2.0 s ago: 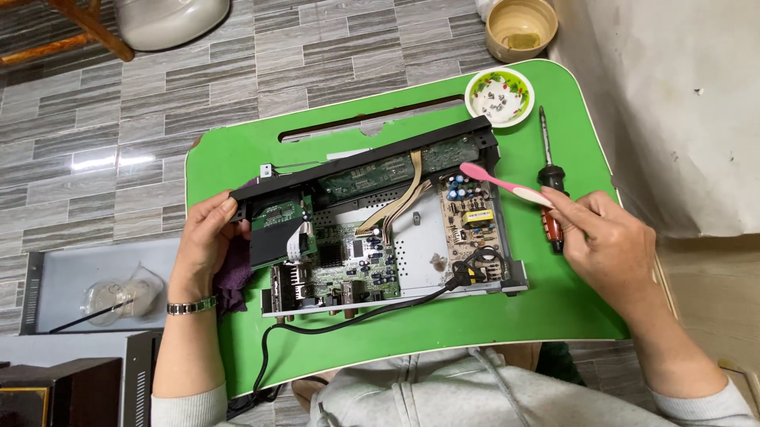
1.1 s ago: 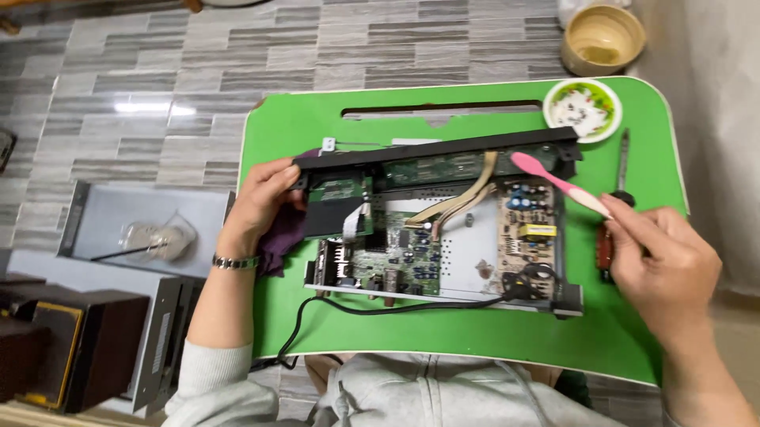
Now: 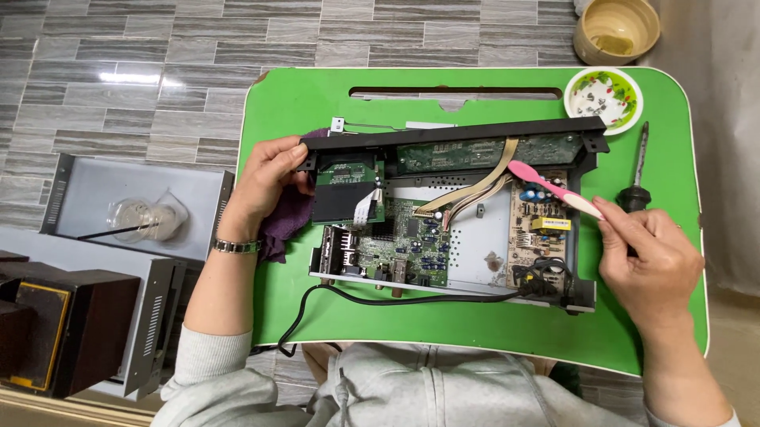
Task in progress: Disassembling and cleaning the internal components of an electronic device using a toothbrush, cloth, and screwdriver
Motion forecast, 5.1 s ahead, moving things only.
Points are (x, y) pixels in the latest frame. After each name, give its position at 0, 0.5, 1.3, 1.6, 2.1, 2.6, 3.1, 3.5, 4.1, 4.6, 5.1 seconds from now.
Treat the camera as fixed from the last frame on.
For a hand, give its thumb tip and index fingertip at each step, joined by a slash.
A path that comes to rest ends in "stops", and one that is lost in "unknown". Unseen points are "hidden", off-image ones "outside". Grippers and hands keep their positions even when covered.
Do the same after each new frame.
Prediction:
pink and white toothbrush: (572, 199) (577, 203) (668, 235) (681, 229) outside stops
red and black screwdriver: (634, 199) (634, 199) (634, 199) (634, 199) (634, 199) (644, 198) (686, 263) (604, 248) (600, 246) (596, 248) (609, 255)
black front panel with circuit board: (449, 146) (453, 148) (449, 149) (467, 148) (473, 152) (454, 161) (456, 158) (454, 161) (450, 161) (451, 160) (460, 158)
left hand: (307, 149)/(303, 168) (308, 148)/(305, 160) (300, 145)/(302, 106) (405, 144)/(412, 113) (462, 146)/(464, 118) (538, 165)/(563, 111) (540, 158)/(574, 140) (542, 157)/(585, 138) (539, 155)/(585, 139) (538, 153)/(587, 140) (546, 152)/(602, 140)
right hand: (608, 213)/(602, 200) (619, 216)/(615, 206) (673, 274)/(680, 246) (642, 273)/(653, 239) (595, 276)/(629, 231) (641, 251)/(654, 210) (730, 320)/(734, 280) (638, 303)/(648, 264) (631, 300)/(645, 263) (623, 308)/(639, 268) (663, 316)/(642, 260)

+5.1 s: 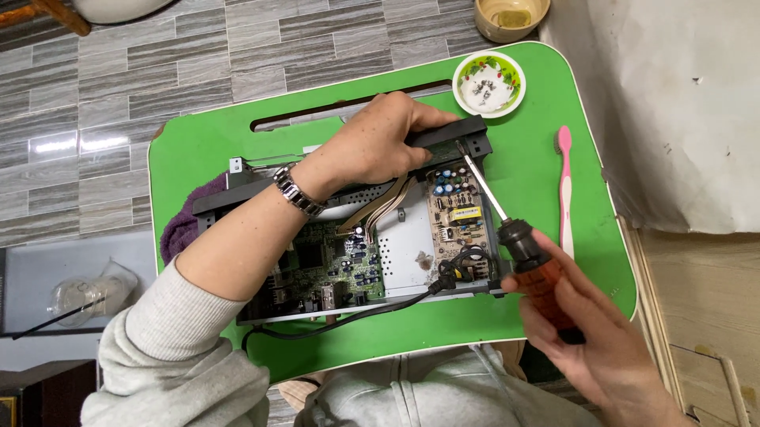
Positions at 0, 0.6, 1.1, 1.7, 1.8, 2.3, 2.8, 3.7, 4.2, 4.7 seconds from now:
red and black screwdriver: (515, 235) (520, 229) (519, 232) (520, 240) (522, 241) (527, 236) (525, 229) (493, 248) stops
left hand: (426, 154)/(471, 133) (425, 147)/(469, 125) (423, 150)/(472, 123) (425, 158)/(477, 133) (429, 159)/(477, 135) (432, 159)/(476, 136) (431, 157)/(475, 132) (432, 156)/(442, 154) (438, 151)/(457, 143) (436, 150)/(456, 141)
right hand: (558, 289)/(536, 237) (562, 272)/(530, 223) (558, 275)/(520, 233) (526, 291)/(532, 235) (524, 288)/(531, 243) (562, 285)/(557, 238) (538, 279)/(541, 243) (522, 297)/(510, 250) stops

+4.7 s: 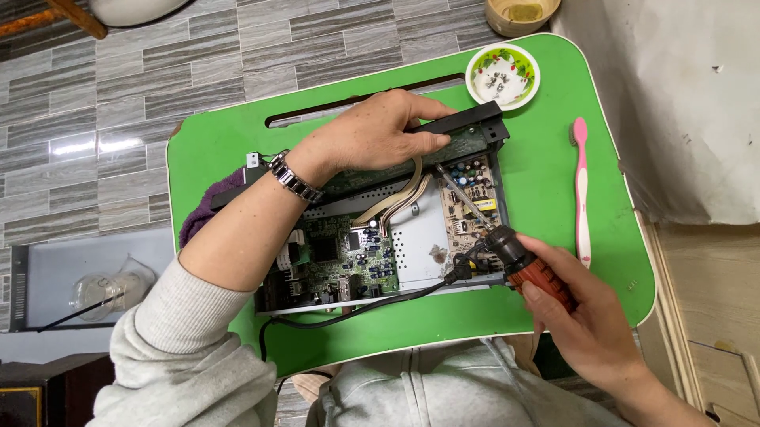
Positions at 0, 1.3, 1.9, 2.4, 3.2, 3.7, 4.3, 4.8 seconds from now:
red and black screwdriver: (501, 241) (473, 221) (473, 225) (471, 222) (486, 221) (480, 211) (478, 212) (478, 204)
black front panel with circuit board: (363, 172) (347, 163) (351, 164) (352, 161) (357, 163) (348, 158) stops
left hand: (447, 141)/(467, 132) (404, 117)/(421, 98) (411, 124)/(432, 81) (412, 118)/(429, 72) (419, 121)/(440, 87) (406, 110)/(424, 76) (405, 107)/(419, 80) (400, 105)/(416, 78)
right hand: (529, 287)/(517, 241) (499, 244)/(470, 257) (487, 256)/(469, 202) (480, 256)/(466, 199) (515, 288)/(518, 211) (511, 252)/(512, 231) (494, 261)/(502, 209) (492, 239)/(497, 201)

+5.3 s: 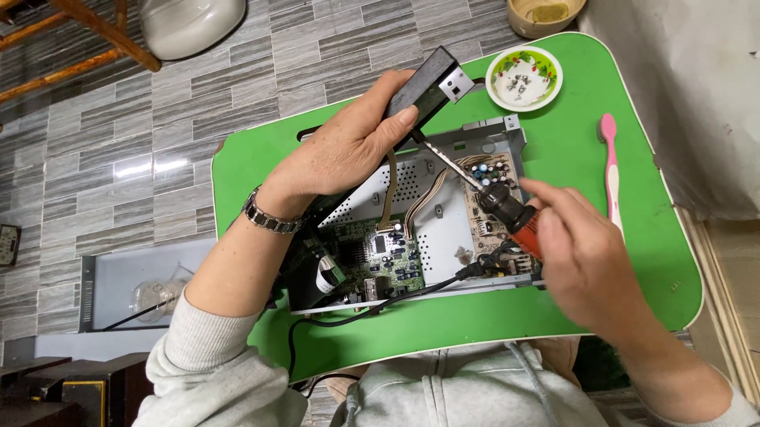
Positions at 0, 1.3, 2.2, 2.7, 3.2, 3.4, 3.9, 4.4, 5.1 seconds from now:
red and black screwdriver: (496, 200) (503, 196) (474, 190) (473, 192) (463, 195) (463, 195) (461, 192) (468, 186) (460, 185)
black front panel with circuit board: (361, 160) (345, 163) (352, 162) (352, 162) (351, 161) (350, 158) (348, 155) (346, 155) (344, 150)
left hand: (413, 111)/(426, 88) (383, 104)/(400, 88) (383, 103)/(373, 124) (382, 104)/(374, 123) (379, 103)/(375, 119) (377, 99)/(369, 120) (370, 97)/(382, 107) (369, 92)/(374, 106) (362, 90)/(373, 100)
right hand: (536, 218)/(517, 188) (536, 245)/(518, 199) (499, 228)/(490, 191) (508, 212)/(489, 195) (477, 236)/(477, 193) (492, 217)/(483, 180) (467, 227)/(476, 188) (508, 221)/(481, 170) (472, 220)/(479, 193)

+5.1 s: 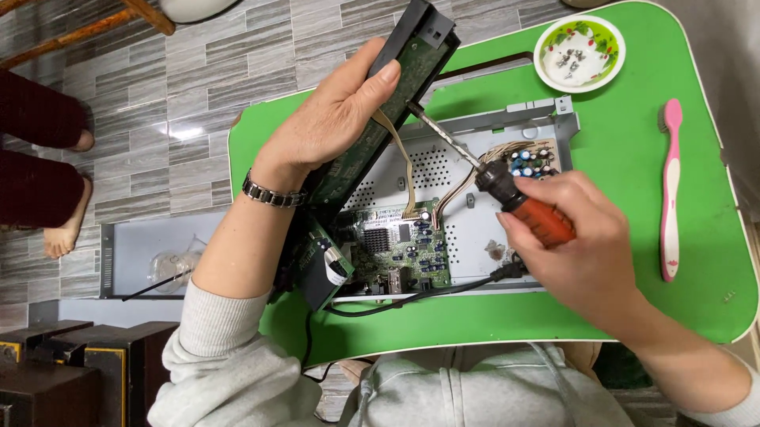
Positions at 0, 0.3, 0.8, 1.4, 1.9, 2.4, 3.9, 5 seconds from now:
red and black screwdriver: (495, 179) (498, 182) (504, 175) (517, 187) (515, 166) (501, 182) (508, 190) (524, 185)
black front panel with circuit board: (369, 136) (369, 139) (372, 138) (376, 149) (365, 142) (367, 141) (377, 147) (377, 155)
left hand: (395, 67)/(405, 79) (398, 71)/(406, 84) (402, 73)/(412, 79) (414, 80)/(425, 82) (400, 73)/(407, 81) (400, 74)/(410, 78) (414, 82)/(430, 79) (421, 96)/(442, 77)
right hand: (506, 218)/(517, 190) (524, 208)/(519, 172) (514, 205)/(523, 166) (558, 220)/(533, 171) (612, 188)/(551, 175) (569, 230)/(532, 182) (552, 232)/(532, 174) (559, 210)/(548, 174)

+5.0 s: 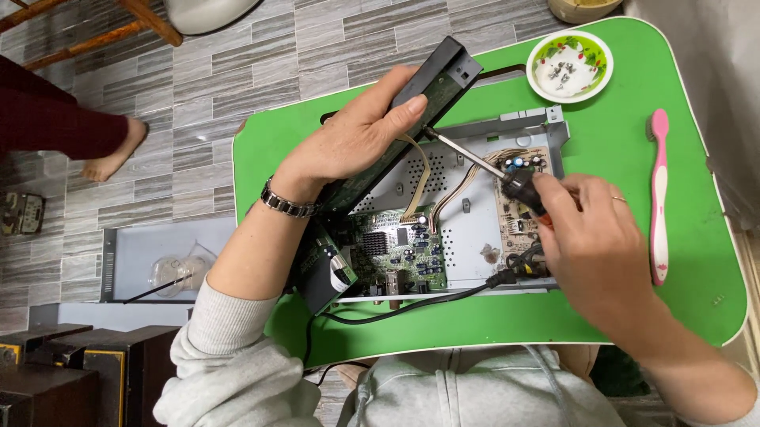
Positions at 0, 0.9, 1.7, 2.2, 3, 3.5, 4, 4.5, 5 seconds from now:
red and black screwdriver: (520, 186) (528, 194) (511, 194) (506, 194) (509, 194) (498, 200) (505, 198) (498, 199) (503, 195)
left hand: (421, 99)/(441, 83) (416, 90)/(419, 95) (415, 89)/(413, 98) (418, 91)/(420, 98) (417, 89)/(420, 96) (415, 88)/(415, 96) (417, 91)/(426, 87) stops
right hand: (553, 211)/(542, 176) (587, 237)/(555, 188) (559, 245)/(540, 197) (552, 246)/(536, 195) (554, 247)/(538, 196) (520, 263)/(528, 200) (556, 221)/(530, 194) (509, 249)/(511, 201) (513, 237)/(500, 180)

